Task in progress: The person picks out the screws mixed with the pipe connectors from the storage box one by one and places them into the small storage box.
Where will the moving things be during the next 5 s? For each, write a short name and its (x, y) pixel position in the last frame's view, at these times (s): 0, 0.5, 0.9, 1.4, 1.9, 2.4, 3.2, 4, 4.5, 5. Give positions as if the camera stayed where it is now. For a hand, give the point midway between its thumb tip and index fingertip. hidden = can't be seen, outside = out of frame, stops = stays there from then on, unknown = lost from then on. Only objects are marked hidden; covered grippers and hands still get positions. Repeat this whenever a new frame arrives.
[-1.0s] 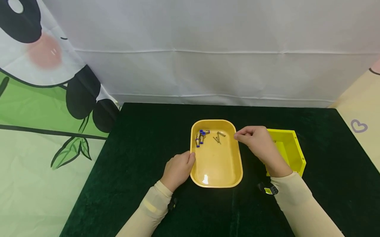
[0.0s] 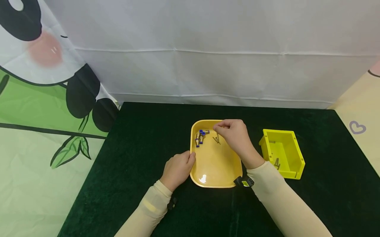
small silver screw: (215, 140) (215, 140) (215, 140) (215, 140) (215, 140) hidden hidden (211, 137) (211, 133) (221, 134)
right hand: (209, 128) (205, 129) (206, 128) (204, 129) (209, 130) (209, 137) (209, 139) (204, 135) (205, 129) (216, 129)

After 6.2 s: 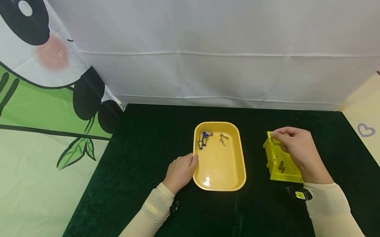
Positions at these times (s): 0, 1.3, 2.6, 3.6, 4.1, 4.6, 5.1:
small silver screw: (273, 140) (282, 152) stops
left hand: (193, 160) (193, 160) (198, 154) (199, 152) (198, 152) (197, 155) (195, 158)
right hand: (267, 133) (271, 143) (224, 127) (213, 125) (210, 129) (215, 133) (214, 135)

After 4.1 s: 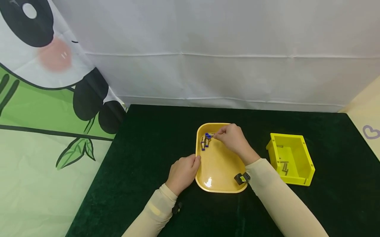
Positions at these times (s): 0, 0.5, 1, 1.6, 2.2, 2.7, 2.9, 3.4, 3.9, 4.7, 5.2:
right hand: (209, 137) (215, 142) (214, 144) (215, 145) (217, 145) (218, 144) (217, 143) (213, 136) (220, 140) (218, 143) (217, 144)

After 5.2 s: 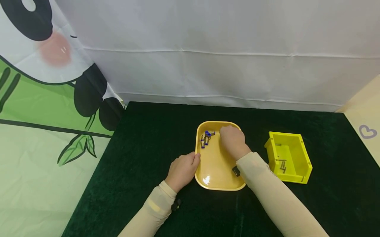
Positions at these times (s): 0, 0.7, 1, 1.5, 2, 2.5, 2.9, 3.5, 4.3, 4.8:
small silver screw: hidden hidden hidden hidden hidden hidden (219, 132) (234, 132) (265, 135) (284, 146)
right hand: (218, 136) (219, 132) (217, 132) (218, 134) (217, 134) (214, 133) (214, 133) (227, 130) (262, 134) (278, 140)

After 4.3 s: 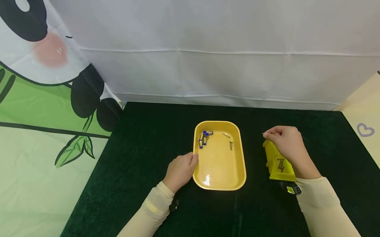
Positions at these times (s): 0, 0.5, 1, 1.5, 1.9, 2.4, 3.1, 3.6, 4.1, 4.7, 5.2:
small silver screw: (264, 135) (282, 145) (279, 155) (279, 155) hidden hidden hidden hidden hidden hidden hidden
right hand: (260, 133) (276, 140) (281, 145) (266, 140) (242, 136) (226, 135) (212, 129) (212, 128) (216, 130) (218, 130) (218, 133)

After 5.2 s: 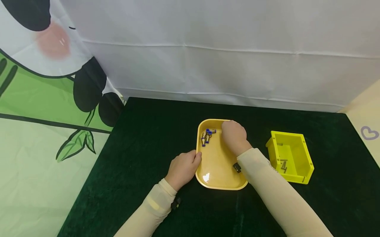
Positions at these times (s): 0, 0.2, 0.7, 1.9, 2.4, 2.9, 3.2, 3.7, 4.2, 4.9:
small silver screw: hidden hidden hidden (241, 135) (248, 136) (260, 135) (265, 135) (269, 137) (277, 135) (287, 144)
right hand: (221, 132) (221, 131) (218, 134) (234, 130) (242, 130) (255, 129) (260, 128) (265, 130) (273, 128) (282, 139)

